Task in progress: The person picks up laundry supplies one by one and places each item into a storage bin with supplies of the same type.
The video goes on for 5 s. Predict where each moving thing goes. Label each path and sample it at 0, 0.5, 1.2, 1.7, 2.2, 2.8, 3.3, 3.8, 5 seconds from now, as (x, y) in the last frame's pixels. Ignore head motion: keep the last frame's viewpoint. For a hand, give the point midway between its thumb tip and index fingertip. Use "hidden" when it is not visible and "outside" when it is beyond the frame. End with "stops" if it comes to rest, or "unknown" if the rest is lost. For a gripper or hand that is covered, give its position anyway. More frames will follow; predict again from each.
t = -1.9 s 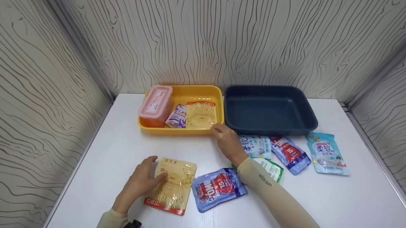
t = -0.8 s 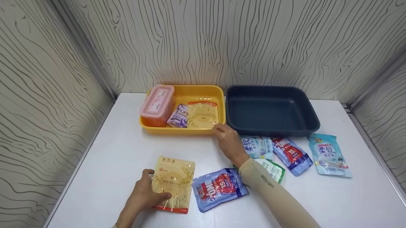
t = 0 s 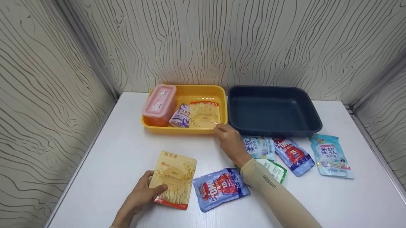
yellow pouch with red stripe: (174, 180) (173, 171) (174, 149) (174, 129) (176, 114) (183, 105) (187, 103) (189, 105) (191, 110)
left hand: (170, 185) (169, 176) (170, 154) (168, 136) (169, 121) (174, 113) (179, 112) (183, 113) (187, 119)

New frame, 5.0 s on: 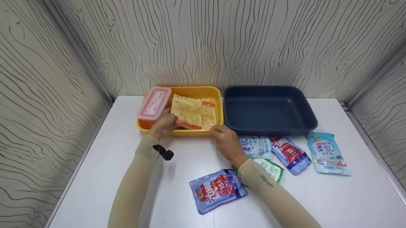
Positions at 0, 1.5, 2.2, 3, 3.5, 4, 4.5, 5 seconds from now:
blue and red OMO detergent pouch: (218, 190) (218, 190) (218, 190) (217, 191) (219, 193) (222, 195) (221, 191) (219, 180)
left hand: (183, 121) (183, 118) (196, 133) (210, 193) (209, 200) (210, 196) (207, 182) (216, 182)
right hand: (215, 138) (215, 138) (219, 153) (219, 183) (220, 185) (221, 189) (222, 183) (225, 172)

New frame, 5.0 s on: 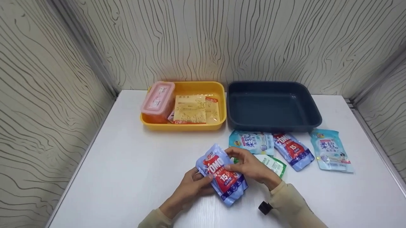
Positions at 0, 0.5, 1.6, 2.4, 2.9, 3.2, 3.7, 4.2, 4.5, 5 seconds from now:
blue and red OMO detergent pouch: (221, 174) (219, 165) (234, 138) (253, 110) (257, 99) (253, 97) (249, 97) (249, 101) (246, 104) (242, 106)
left hand: (218, 177) (218, 167) (232, 137) (237, 130) (241, 135) (242, 133) (242, 133) stops
right hand: (227, 167) (228, 163) (243, 144) (262, 117) (265, 106) (262, 103) (257, 102) (257, 106) (255, 109) (252, 113)

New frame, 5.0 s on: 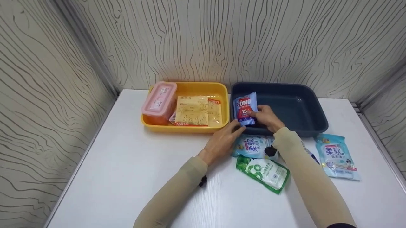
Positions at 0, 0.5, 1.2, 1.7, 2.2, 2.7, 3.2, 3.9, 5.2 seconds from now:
green and white detergent pouch: (264, 174) (264, 174) (264, 174) (264, 174) (264, 174) (264, 174) (264, 174) (262, 173) (257, 181)
right hand: (255, 116) (257, 118) (264, 115) (263, 116) (264, 125) (267, 139) (267, 152) (268, 168) (263, 177)

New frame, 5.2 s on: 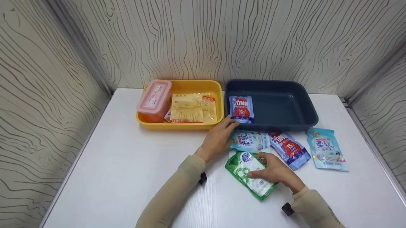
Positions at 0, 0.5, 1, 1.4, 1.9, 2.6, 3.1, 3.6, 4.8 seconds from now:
green and white detergent pouch: (252, 174) (251, 179) (250, 175) (251, 169) (255, 152) (259, 133) (259, 127) (263, 116) (268, 99)
right hand: (257, 170) (255, 177) (254, 173) (257, 167) (263, 151) (265, 134) (266, 128) (271, 117) (280, 106)

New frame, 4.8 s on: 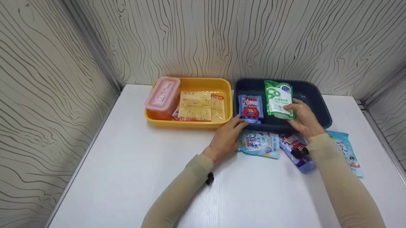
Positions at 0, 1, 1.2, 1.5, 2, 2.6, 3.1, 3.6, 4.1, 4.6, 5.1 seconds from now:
green and white detergent pouch: (279, 99) (275, 106) (276, 106) (275, 109) stops
light blue fabric softener pouch: (258, 144) (258, 144) (258, 144) (258, 144) (258, 144) (258, 144) (258, 144) (254, 145) (254, 150) (256, 155) (257, 154)
right hand: (291, 107) (289, 111) (290, 112) (290, 114) (289, 115) (281, 126) (269, 141) (261, 147) (261, 148) (264, 155) (264, 155)

